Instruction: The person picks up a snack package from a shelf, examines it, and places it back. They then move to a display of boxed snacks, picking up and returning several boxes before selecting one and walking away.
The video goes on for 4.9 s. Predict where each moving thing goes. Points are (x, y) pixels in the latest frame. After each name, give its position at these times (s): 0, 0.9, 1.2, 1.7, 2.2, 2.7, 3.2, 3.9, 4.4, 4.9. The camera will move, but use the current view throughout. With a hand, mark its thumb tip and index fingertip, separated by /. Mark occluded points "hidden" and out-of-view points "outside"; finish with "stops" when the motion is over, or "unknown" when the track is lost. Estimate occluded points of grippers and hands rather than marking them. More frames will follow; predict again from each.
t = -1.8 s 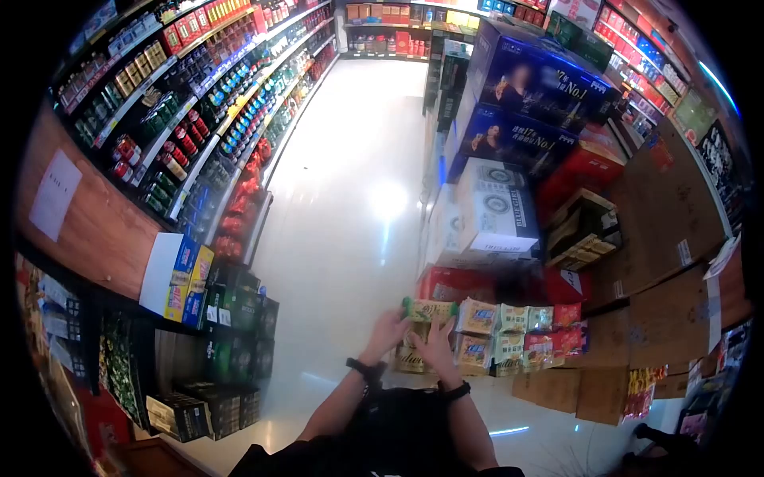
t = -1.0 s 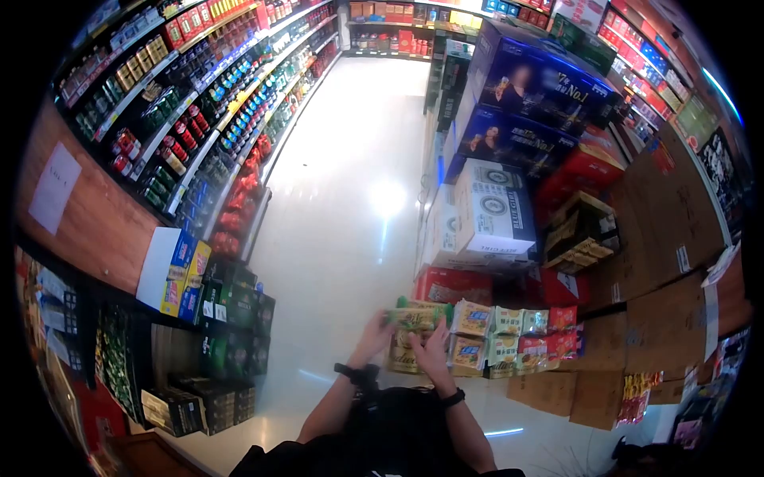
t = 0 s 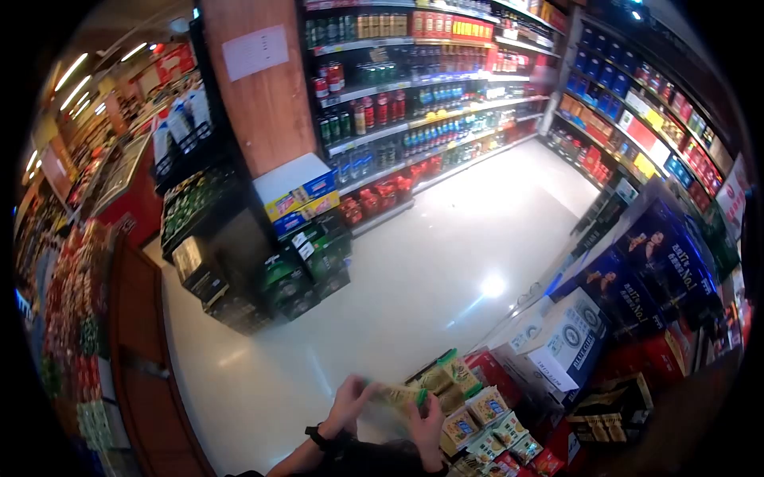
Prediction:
gold snack pack with green ends: (398, 396) (319, 451) (271, 462) (201, 476) outside outside outside outside hidden hidden
left hand: (372, 386)/(367, 385) (298, 458)/(294, 455) (252, 471)/(253, 466) outside outside outside outside outside unknown
right hand: (409, 403)/(420, 394) (335, 445)/(337, 434) (286, 454)/(286, 444) (207, 466)/(208, 459) outside/(182, 471) (176, 474)/(175, 468) (153, 469)/(154, 466) (144, 475)/(147, 473) outside unknown

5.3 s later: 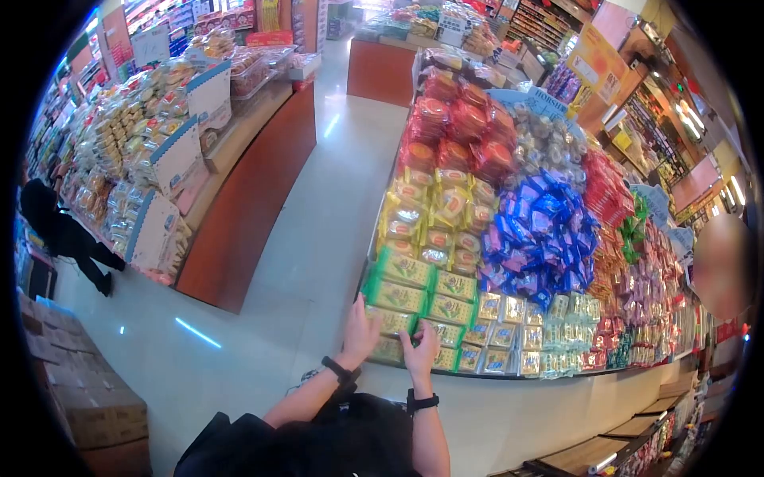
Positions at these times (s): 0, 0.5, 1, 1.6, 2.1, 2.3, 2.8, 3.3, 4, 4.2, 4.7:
left hand: (378, 317)/(359, 295) (382, 313)/(364, 291) (385, 312)/(367, 289) (386, 314)/(382, 290) (384, 312)/(380, 288) (384, 312)/(380, 289) (384, 313)/(380, 290) (384, 314)/(381, 290) (395, 315)/(387, 266) (407, 308)/(411, 255) (411, 303)/(413, 266)

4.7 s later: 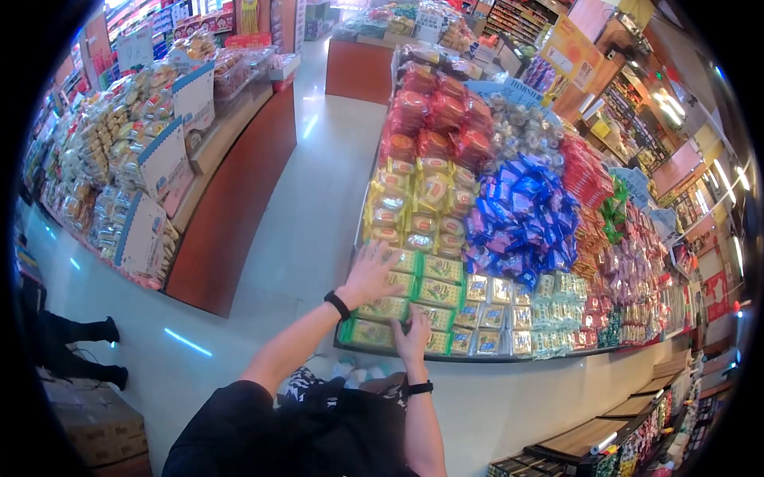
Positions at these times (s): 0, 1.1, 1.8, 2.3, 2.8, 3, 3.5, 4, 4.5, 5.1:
left hand: (401, 286)/(400, 250) (361, 331)/(324, 289) (371, 367)/(368, 353) (400, 383)/(397, 372) (422, 372)/(425, 362) (417, 377)/(422, 369) (411, 414)/(421, 407) outside outside outside
right hand: (394, 321)/(411, 304) (399, 323)/(417, 306) (367, 371)/(364, 366) (402, 383)/(397, 376) (424, 377)/(422, 367) (414, 385)/(417, 372) (406, 419)/(410, 406) outside outside outside

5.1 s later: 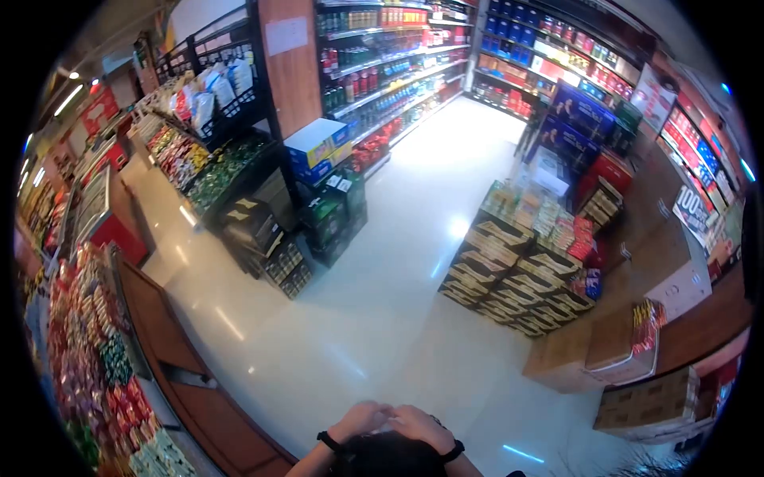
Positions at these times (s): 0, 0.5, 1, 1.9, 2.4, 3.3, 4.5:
left hand: (389, 416)/(391, 410) (392, 385)/(397, 381) (467, 332)/(468, 331) (448, 364)/(444, 363) (446, 351)/(444, 346) (489, 287)/(482, 292) (473, 212)/(469, 218)
right hand: (390, 423)/(389, 415) (388, 393)/(391, 388) (467, 338)/(466, 336) (444, 368)/(447, 364) (441, 354)/(444, 351) (484, 294)/(481, 294) (494, 190)/(500, 179)

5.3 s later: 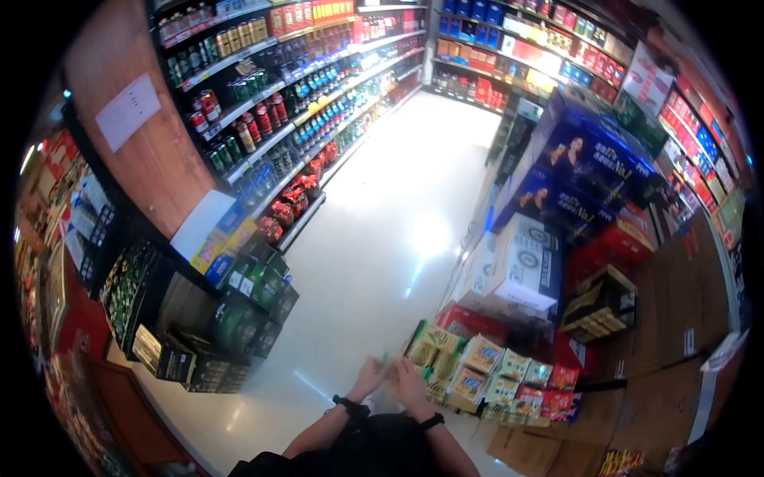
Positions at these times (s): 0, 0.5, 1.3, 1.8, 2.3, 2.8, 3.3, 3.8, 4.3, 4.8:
gold snack pack with green ends: (392, 365) (391, 397) (366, 448) outside outside outside outside outside outside hidden
left hand: (388, 365)/(378, 361) (386, 395)/(384, 397) (342, 469)/(340, 465) outside outside outside outside unknown
right hand: (394, 377)/(397, 360) (400, 404)/(402, 383) (374, 444)/(377, 438) outside outside outside outside outside outside unknown

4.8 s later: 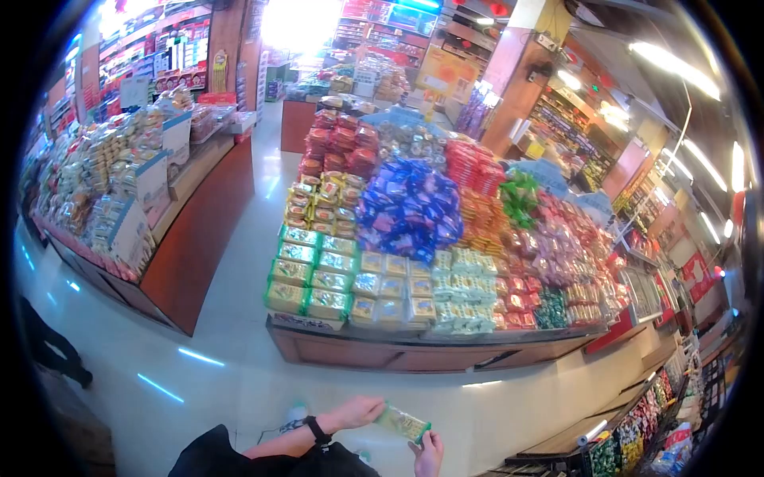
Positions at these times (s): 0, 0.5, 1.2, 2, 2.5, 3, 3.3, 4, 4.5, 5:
gold snack pack with green ends: (403, 423) (343, 368) (335, 306) (332, 281) (332, 282) (332, 279) (332, 278) stops
left hand: (385, 408)/(381, 408) (317, 357)/(316, 355) (311, 292)/(310, 291) (318, 267)/(312, 265) stops
right hand: (428, 431)/(423, 429) (371, 375)/(368, 379) (359, 316)/(360, 321) (350, 289)/(354, 295) (350, 288)/(352, 293) (349, 284)/(350, 289) (350, 282)/(356, 288) (323, 284)/(327, 261) stops

